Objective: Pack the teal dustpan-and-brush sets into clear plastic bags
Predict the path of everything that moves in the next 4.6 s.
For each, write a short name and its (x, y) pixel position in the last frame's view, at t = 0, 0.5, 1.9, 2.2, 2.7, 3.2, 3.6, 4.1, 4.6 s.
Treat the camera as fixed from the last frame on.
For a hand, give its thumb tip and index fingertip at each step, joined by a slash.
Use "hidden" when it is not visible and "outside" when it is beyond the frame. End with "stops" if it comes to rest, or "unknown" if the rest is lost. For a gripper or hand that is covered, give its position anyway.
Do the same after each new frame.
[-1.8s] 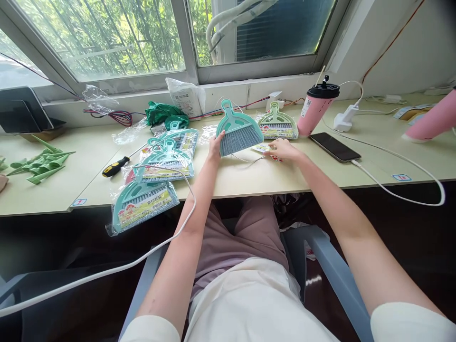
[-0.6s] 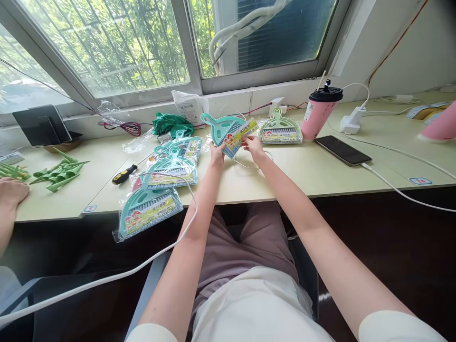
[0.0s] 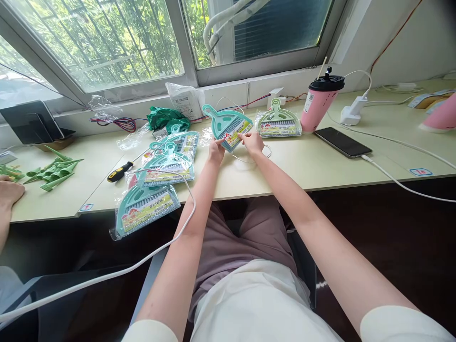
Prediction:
teal dustpan-and-brush set: (228, 125) (230, 129) (245, 114) (248, 113) (249, 113) (237, 116) (226, 130) (226, 130) (222, 135)
colorful printed label card: (237, 133) (237, 135) (250, 121) (253, 120) (254, 120) (246, 121) (239, 132) (241, 132) (235, 137)
clear plastic bag: (207, 135) (207, 135) (215, 135) (218, 135) (225, 143) (217, 137) (202, 127) (198, 106) (204, 122)
left hand: (226, 138)/(223, 127) (229, 140)/(218, 131) (225, 145)/(225, 139) (225, 141)/(225, 145) (238, 150)/(236, 145) (211, 135)/(214, 136) (190, 132)/(192, 130) (182, 125)/(181, 122) (201, 122)/(201, 121)
right hand: (239, 134)/(240, 141) (238, 135)/(240, 142) (251, 124)/(252, 123) (253, 124)/(254, 122) (253, 123)/(254, 122) (246, 123)/(246, 120) (238, 134)/(238, 129) (241, 134)/(240, 129) (236, 138)/(235, 134)

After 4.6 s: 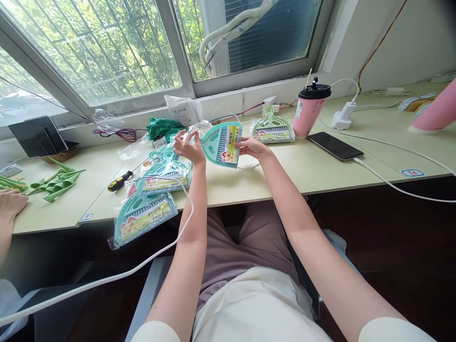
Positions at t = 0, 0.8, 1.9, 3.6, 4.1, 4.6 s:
teal dustpan-and-brush set: (218, 143) (228, 126) (231, 121) (215, 145) (218, 143) (221, 132)
colorful printed label card: (231, 144) (237, 135) (238, 131) (230, 145) (232, 144) (234, 137)
clear plastic bag: (198, 133) (200, 109) (203, 103) hidden hidden hidden
left hand: (197, 132)/(197, 131) (220, 131)/(211, 122) (220, 136)/(220, 129) unknown
right hand: (232, 145)/(230, 142) (237, 137)/(238, 134) (237, 134)/(240, 131) (229, 147)/(228, 143) (232, 145)/(230, 141) (233, 138)/(234, 134)

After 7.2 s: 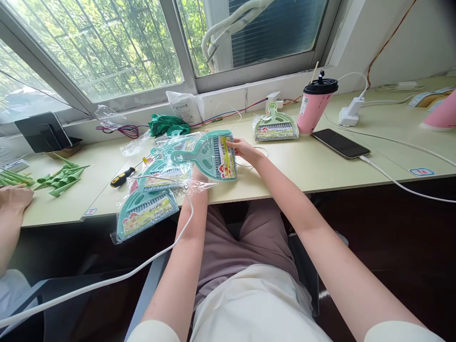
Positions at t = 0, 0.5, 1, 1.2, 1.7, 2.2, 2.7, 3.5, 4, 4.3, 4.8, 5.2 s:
teal dustpan-and-brush set: (210, 156) (211, 161) (223, 130) (236, 124) (233, 121) (244, 118) (246, 116) (245, 112) (238, 122) (240, 121) (240, 118) (242, 117)
colorful printed label card: (226, 158) (227, 163) (231, 141) (241, 135) (237, 130) (247, 127) (248, 126) (246, 123) (241, 130) (245, 128) (244, 126) (247, 125)
clear plastic bag: hidden hidden hidden (226, 115) (226, 113) (242, 115) (244, 112) (244, 111) (236, 122) (239, 121) (239, 118) (242, 117)
right hand: (221, 143)/(223, 145) (220, 148)/(221, 149) (238, 128)/(239, 130) (252, 126)/(253, 127) (248, 123)/(246, 126) (250, 133)/(255, 128) (250, 129)/(257, 124) (249, 129)/(253, 124) (245, 135)/(247, 129) (249, 133)/(251, 130) (249, 134)/(251, 131) (249, 130)/(253, 127)

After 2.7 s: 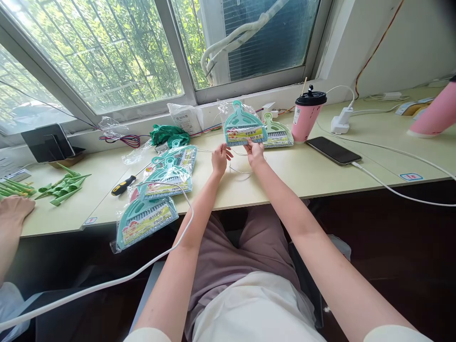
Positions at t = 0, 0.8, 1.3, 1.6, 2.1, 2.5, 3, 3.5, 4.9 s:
teal dustpan-and-brush set: (243, 125) (242, 121) (235, 131) (238, 130) (237, 128) (240, 127) (243, 120) (233, 127) (222, 136)
colorful printed label card: (245, 135) (244, 132) (238, 139) (242, 137) (242, 135) (244, 134) (247, 130) (238, 137) (226, 140)
clear plastic bag: (242, 122) (241, 121) (234, 131) (236, 130) (237, 128) (239, 127) (242, 120) (233, 127) (222, 136)
left hand: (225, 141)/(231, 151) (235, 145)/(233, 151) (231, 144)/(214, 138) (236, 146)/(215, 134) (236, 147)/(216, 132) (239, 148)/(217, 131) (245, 158)/(241, 147) (224, 138)/(220, 135) (211, 149)/(210, 149)
right hand: (247, 137)/(253, 132) (246, 137)/(250, 133) (242, 143)/(244, 137) (246, 141)/(248, 139) (246, 142)/(249, 140) (246, 139)/(250, 135) (249, 133)/(251, 130) (241, 140)/(245, 136) (241, 134)/(244, 121)

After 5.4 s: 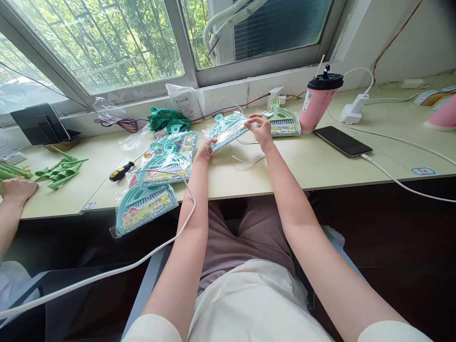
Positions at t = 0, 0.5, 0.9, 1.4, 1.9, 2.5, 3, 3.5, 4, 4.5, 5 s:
teal dustpan-and-brush set: (227, 128) (232, 123) (231, 122) (231, 123) (242, 118) (232, 118) (234, 117) (232, 117) (228, 119) (275, 120) (281, 121)
colorful printed label card: (231, 134) (235, 132) (235, 131) (234, 133) (244, 126) (234, 127) (236, 127) (234, 127) (232, 127) (273, 127) (282, 126)
clear plastic bag: (227, 128) (232, 123) (231, 122) (231, 123) (242, 118) (232, 118) (234, 117) (232, 117) (228, 119) (275, 120) (280, 121)
right hand: (243, 124)/(246, 123) (248, 122)/(250, 122) (248, 125)/(251, 117) (250, 117)/(246, 124) (265, 114)/(257, 124) (254, 114)/(248, 122) (247, 120)/(250, 124) unknown

